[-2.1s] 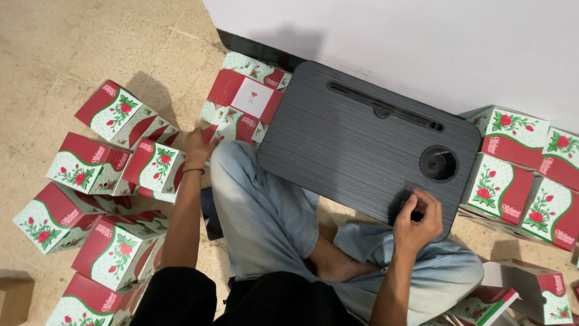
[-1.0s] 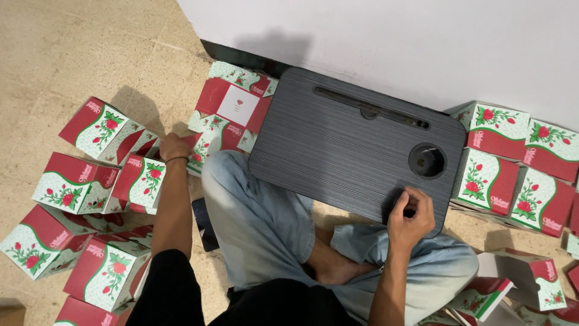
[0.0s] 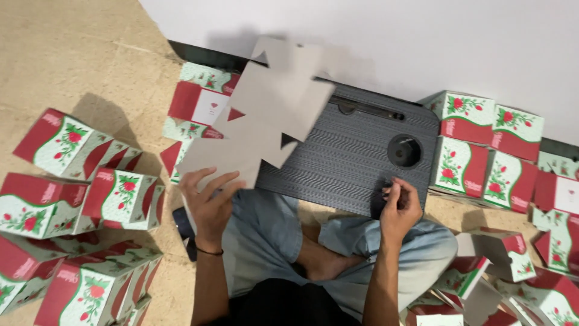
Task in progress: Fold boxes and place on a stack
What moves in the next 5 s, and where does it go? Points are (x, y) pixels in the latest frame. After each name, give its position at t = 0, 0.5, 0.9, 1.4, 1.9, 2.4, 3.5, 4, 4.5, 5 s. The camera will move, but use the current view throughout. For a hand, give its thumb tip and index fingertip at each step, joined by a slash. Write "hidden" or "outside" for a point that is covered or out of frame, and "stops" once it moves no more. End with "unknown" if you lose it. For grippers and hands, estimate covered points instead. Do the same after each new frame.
red and green floral cardboard box: (261, 116) (303, 162) (313, 151) (316, 147) (315, 149) (316, 150) (319, 143) (323, 135) (328, 133) (344, 140)
left hand: (226, 179)/(243, 181) (234, 181)/(247, 179) (268, 183)/(276, 180) (361, 189)/(355, 182) (373, 183)/(356, 180) (369, 186)/(354, 180) (336, 168)/(318, 138) (342, 163)/(329, 145) (347, 161)/(335, 143) (349, 202)/(343, 162)
right hand: (400, 185)/(396, 180) (402, 187)/(398, 177) (386, 199)/(379, 187) (380, 185)/(389, 190) (375, 183)/(402, 171) (388, 190)/(375, 190) (390, 188)/(379, 188) (360, 174)/(385, 177) (357, 169)/(386, 170) (393, 182)/(409, 181)

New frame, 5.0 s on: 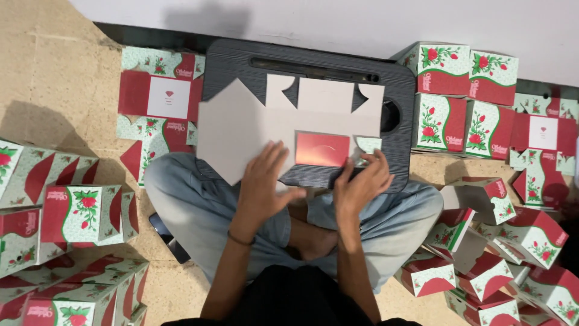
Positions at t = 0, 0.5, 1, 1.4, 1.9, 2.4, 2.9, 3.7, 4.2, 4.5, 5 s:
red and green floral cardboard box: (291, 125) (319, 148) (321, 143) (322, 138) (318, 141) (318, 136) (319, 135) (317, 136) (318, 135) stops
left hand: (303, 193)/(289, 152) (304, 189)/(308, 171) (305, 171)/(294, 157) (304, 169)/(295, 154) (266, 186)/(269, 175) (270, 161)/(228, 141) (270, 161)/(237, 147) (265, 176)/(212, 173) (265, 180)/(218, 181) (262, 184)/(227, 179) (259, 177)/(244, 165)
right hand: (348, 161)/(362, 159) (379, 183)/(369, 176) (344, 179)/(358, 160) (315, 168)/(350, 154) (326, 176)/(310, 170) (275, 167)/(309, 161) (291, 161)/(303, 165) (289, 172)/(295, 171) stops

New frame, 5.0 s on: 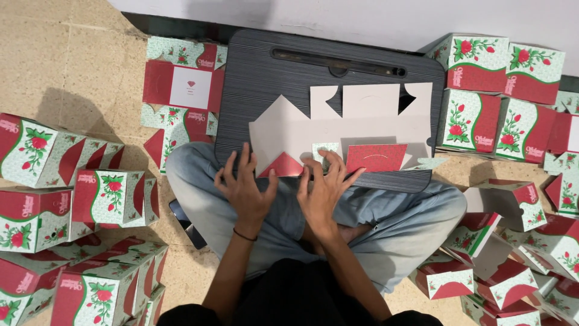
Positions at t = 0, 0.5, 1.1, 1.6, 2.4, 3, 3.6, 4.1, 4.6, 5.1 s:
red and green floral cardboard box: (338, 132) (344, 134) (346, 134) (346, 136) (347, 136) (347, 138) (311, 182) (284, 222) (430, 148) (384, 160)
left hand: (272, 170)/(257, 158) (270, 165)/(268, 155) (264, 143)/(262, 126) (263, 166)/(263, 126) (264, 181)/(261, 124) (280, 185)/(279, 159) (220, 195)/(231, 196) (206, 210)/(207, 214) (271, 201)/(266, 178) (308, 186)/(312, 177)
right hand: (307, 168)/(304, 165) (309, 170)/(305, 165) (310, 171)/(306, 165) (310, 172)/(306, 166) (310, 172)/(306, 167) (311, 173)/(307, 166) (360, 288)/(343, 253) (337, 231)/(345, 213) (395, 189)/(390, 180) (352, 202)/(338, 204)

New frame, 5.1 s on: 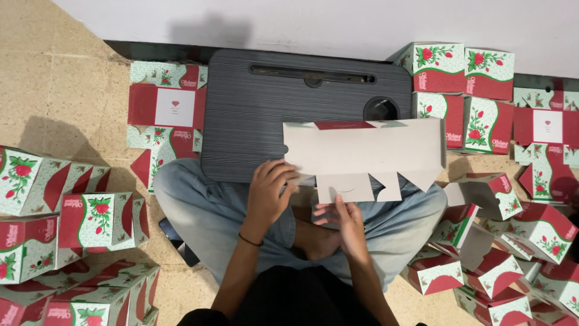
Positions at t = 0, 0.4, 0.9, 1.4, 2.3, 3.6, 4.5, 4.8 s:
red and green floral cardboard box: (364, 154) (361, 152) (361, 150) (352, 150) (324, 145) (287, 141) (274, 139) (265, 138)
left hand: (295, 185)/(297, 175) (295, 164)/(279, 143) (294, 160)/(280, 146) (281, 163)/(289, 164) (283, 158)/(264, 162) (263, 162)/(272, 155) (277, 158)/(268, 153) (266, 162)/(284, 160)
right hand: (338, 197)/(326, 201) (321, 207)/(322, 220) (299, 167)/(317, 162) (310, 216)/(320, 174) (299, 159)/(326, 138) (303, 161)/(319, 146) (306, 203)/(316, 165) (313, 173)/(312, 168)

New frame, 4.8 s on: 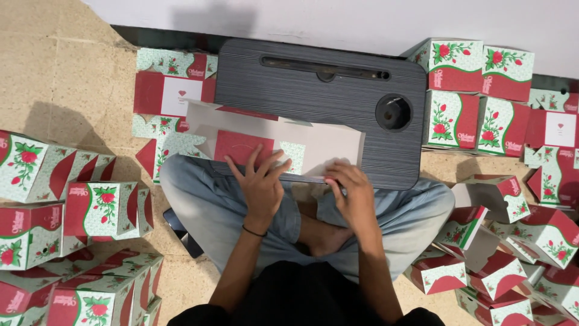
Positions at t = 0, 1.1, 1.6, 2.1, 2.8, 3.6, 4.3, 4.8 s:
red and green floral cardboard box: (274, 141) (270, 138) (281, 142) (361, 193) (311, 131) (281, 124) (282, 120) (287, 117)
left hand: (274, 166)/(293, 164) (305, 161)/(288, 159) (265, 190)/(260, 192) (220, 190)/(232, 184) (286, 183)/(287, 183) (278, 152)/(275, 141) (305, 139)/(295, 148) (310, 146)/(301, 148)
right hand: (323, 179)/(322, 174) (346, 169)/(372, 157) (366, 172)/(369, 173) (465, 201)/(462, 199) (450, 203)/(447, 171) (364, 150)/(356, 149) (348, 146)/(348, 142) (344, 152)/(336, 150)

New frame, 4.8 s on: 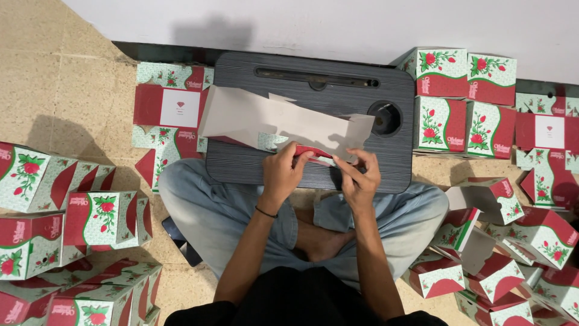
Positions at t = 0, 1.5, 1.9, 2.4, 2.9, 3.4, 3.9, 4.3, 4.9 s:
red and green floral cardboard box: (288, 125) (300, 122) (325, 123) (321, 142) (329, 130) (344, 128) (346, 128) (337, 126) (343, 128)
left hand: (310, 152)/(302, 155) (298, 151)/(305, 150) (315, 158)/(321, 152) (286, 146)/(292, 135) (302, 119)/(303, 114) (313, 148)/(312, 149) (320, 153)/(321, 153) (322, 155)/(323, 155) (307, 157)/(300, 159)
right hand: (344, 157)/(335, 156) (341, 160)/(336, 164) (338, 163)/(335, 166) (363, 166)/(361, 155) (333, 167)/(337, 163) (345, 161)/(347, 160) (346, 158)/(345, 156) (338, 161)/(337, 157) (342, 160)/(340, 160)

